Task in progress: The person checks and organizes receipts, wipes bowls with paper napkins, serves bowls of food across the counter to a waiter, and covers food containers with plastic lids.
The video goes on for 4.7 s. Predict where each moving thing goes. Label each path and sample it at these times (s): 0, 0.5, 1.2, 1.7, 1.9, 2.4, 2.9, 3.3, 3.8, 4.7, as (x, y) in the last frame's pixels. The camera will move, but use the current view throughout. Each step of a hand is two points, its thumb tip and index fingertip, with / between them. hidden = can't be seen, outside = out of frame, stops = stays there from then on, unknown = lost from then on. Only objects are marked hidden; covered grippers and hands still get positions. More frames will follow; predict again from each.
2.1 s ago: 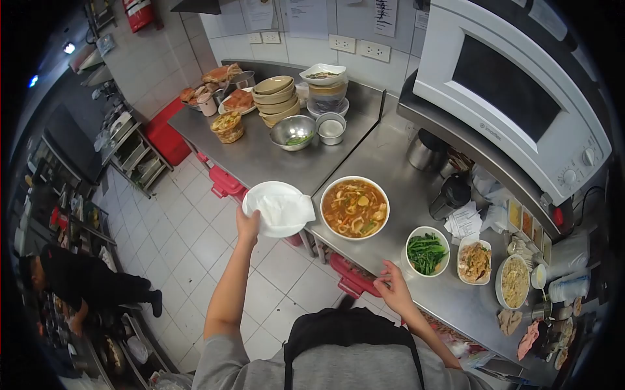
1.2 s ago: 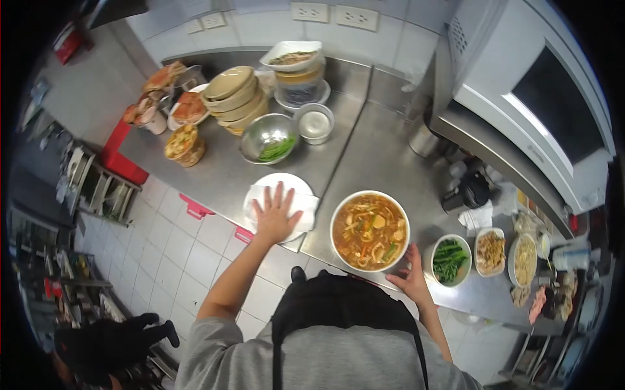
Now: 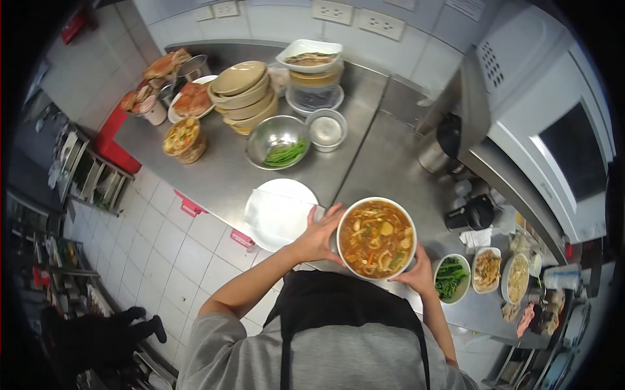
large white bowl of noodle soup: (376, 238) (314, 220) (285, 213) (289, 224) (300, 247) (399, 340) (469, 342) (487, 319) (488, 311) (492, 313)
left hand: (344, 267)/(348, 211) (286, 258)/(275, 197) (243, 208)/(248, 194) (256, 210)/(271, 211) (266, 228)/(281, 228) (375, 325)/(387, 321) (462, 332)/(466, 326) (480, 309)/(478, 300) (471, 333)/(468, 325) (479, 342)/(479, 324)
right hand: (387, 280)/(407, 234) (337, 260)/(350, 206) (337, 228)/(333, 218) (334, 234)/(325, 228) (346, 262)/(337, 253) (433, 356)/(425, 345) (487, 354)/(479, 346) (504, 327)/(497, 319) (512, 307)/(508, 302) (517, 313)/(520, 307)

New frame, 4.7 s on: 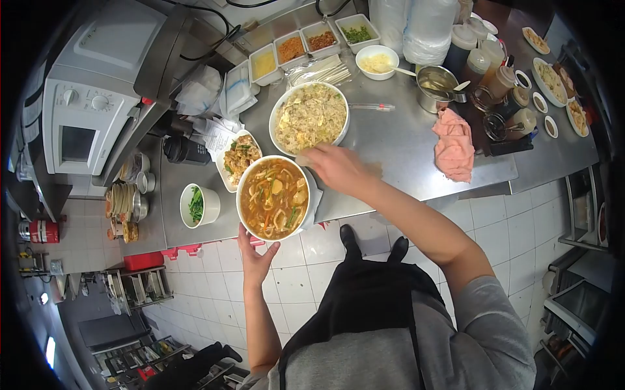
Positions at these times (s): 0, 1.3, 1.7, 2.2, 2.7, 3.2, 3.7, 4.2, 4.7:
brown wiping cloth: (311, 156) (325, 245) (394, 178) (395, 169) stops
pinch of chopped green onion: hidden hidden hidden hidden hidden hidden (294, 89) (248, 185) hidden
left hand: (279, 244)/(246, 223) (274, 246)/(248, 233) (241, 251)/(229, 243) (228, 102)/(234, 92) (323, 42)/(323, 46) (312, 36)/(313, 38) (265, 91)/(266, 86) (238, 208)/(238, 202) (246, 213)/(244, 205)
right hand: (316, 167)/(307, 156) (313, 221)/(309, 218) (386, 171)/(374, 156) (363, 38)/(363, 41) (356, 47)/(358, 45) (356, 30)/(356, 31) (291, 85)/(288, 84) (249, 189)/(246, 189) (266, 209)/(262, 203)

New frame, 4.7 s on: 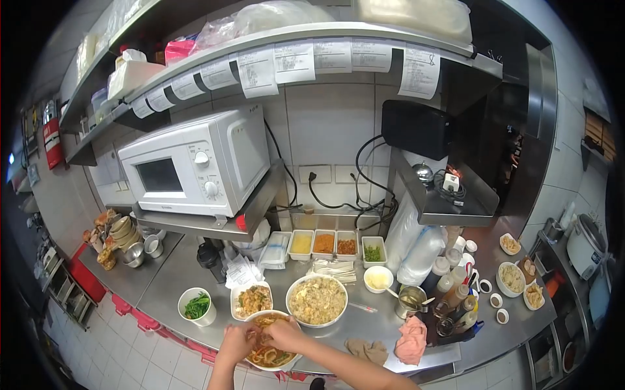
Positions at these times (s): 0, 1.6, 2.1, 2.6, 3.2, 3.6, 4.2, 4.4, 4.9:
brown wiping cloth: (366, 351) (356, 358) (367, 335) (377, 335) (388, 335) stops
red and clear pen: (362, 307) (362, 307) (362, 307) (362, 307) (373, 314) (381, 319) (362, 361) stops
short printed receipt: (371, 55) (371, 55) (371, 55) (384, 190) (370, 350) (353, 342) (346, 341) stops
left hand: (256, 338)/(257, 332) (352, 362)/(351, 359) (377, 207)/(379, 220) unknown
right hand: (271, 342)/(269, 337) (365, 360)/(362, 356) (379, 340)/(376, 334) unknown

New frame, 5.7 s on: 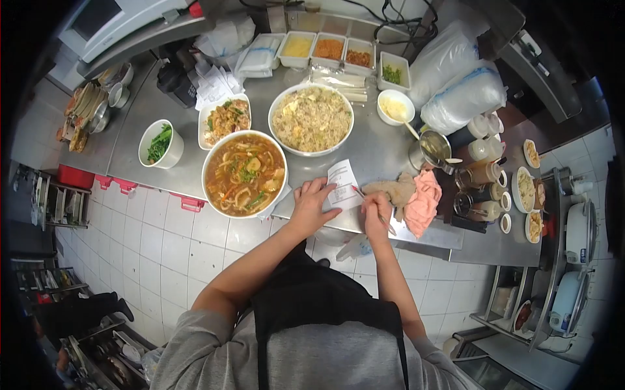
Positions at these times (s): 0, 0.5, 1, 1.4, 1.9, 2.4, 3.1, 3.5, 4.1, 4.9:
red and clear pen: (372, 207) (393, 169) (394, 172) (395, 172) (396, 173) hidden hidden (371, 180) (393, 161) (397, 164)
short printed receipt: (342, 185) outside hidden hidden hidden hidden hidden hidden hidden hidden
long receipt marked 8: hidden hidden hidden hidden hidden hidden (133, 121) (154, 116) stops
left hand: (337, 213)/(335, 186) outside unknown
right hand: (368, 200)/(364, 201) (386, 181)/(391, 169) (389, 183)/(392, 171) (388, 183)/(392, 171) (390, 183)/(392, 172) (389, 182)/(386, 173) (362, 190)/(369, 173) (364, 187)/(372, 174) (397, 160)/(395, 159) (397, 163)/(394, 162)

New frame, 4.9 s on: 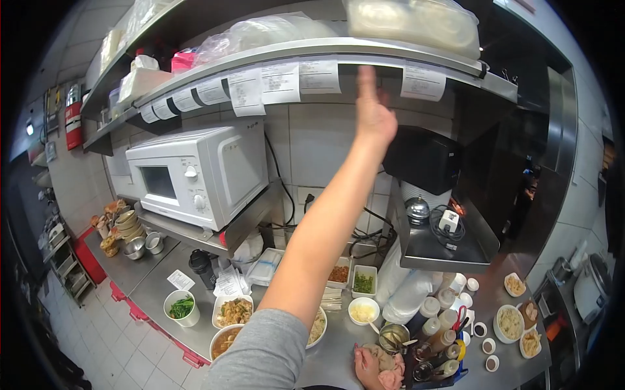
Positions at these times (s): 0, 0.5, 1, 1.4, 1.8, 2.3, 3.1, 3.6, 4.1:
red and clear pen: (359, 353) (358, 353) (360, 350) (359, 351) (355, 346) (345, 365) hidden hidden hidden
short printed receipt: (319, 76) (369, 79) (368, 80) (366, 77) hidden hidden hidden hidden hidden
left hand: (364, 71)/(366, 75) (369, 77)/(362, 75) (371, 98)/(362, 95) (381, 150)/(380, 142) (168, 342)/(184, 322) (190, 388)/outside (164, 333)/(171, 333) (168, 343)/(178, 340) (173, 344)/(182, 342)
right hand: (358, 353)/(357, 352) (356, 353)/(356, 352) (355, 357)/(357, 350) (358, 358)/(357, 346) (361, 355)/(359, 342) (333, 373)/(336, 358) (322, 370)/(328, 359) (320, 375)/(321, 362) (323, 372)/(326, 360)

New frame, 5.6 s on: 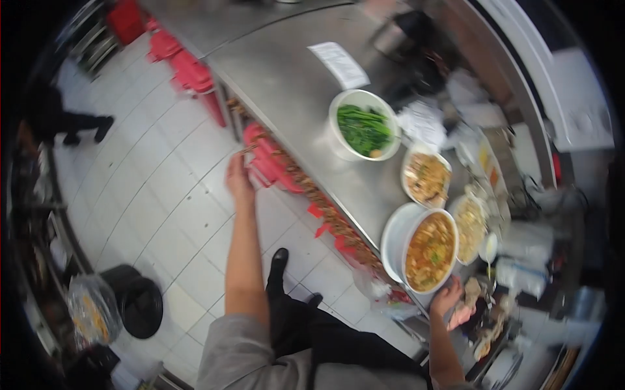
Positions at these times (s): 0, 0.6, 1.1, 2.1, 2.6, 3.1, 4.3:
large white bowl of noodle soup: (429, 251) (429, 251) (428, 251) (422, 299) (433, 374) (446, 389) (458, 347)
white round plate: (392, 243) (392, 243) (394, 227) hidden hidden hidden (445, 348)
red and clear pen: hidden (452, 279) (463, 268) (463, 268) (463, 268) (463, 268) hidden
wooden clothespin: (246, 151) (388, 228) (392, 227) hidden hidden hidden hidden
pinch of chopped green onion: hidden (436, 257) (437, 257) (430, 306) (438, 379) outside (461, 350)
left hand: (238, 157)/(240, 154) (378, 221)/(371, 219) (420, 202)/(407, 207) (422, 260)/(403, 264) (439, 354)/(429, 352) (457, 373)/(448, 373) (466, 341)/(460, 339)
right hand: (447, 290)/(454, 277) (446, 291)/(454, 278) (444, 280)/(439, 267) (443, 315)/(429, 301) (441, 380)/(436, 372) outside/(446, 389) (485, 358)/(480, 353)

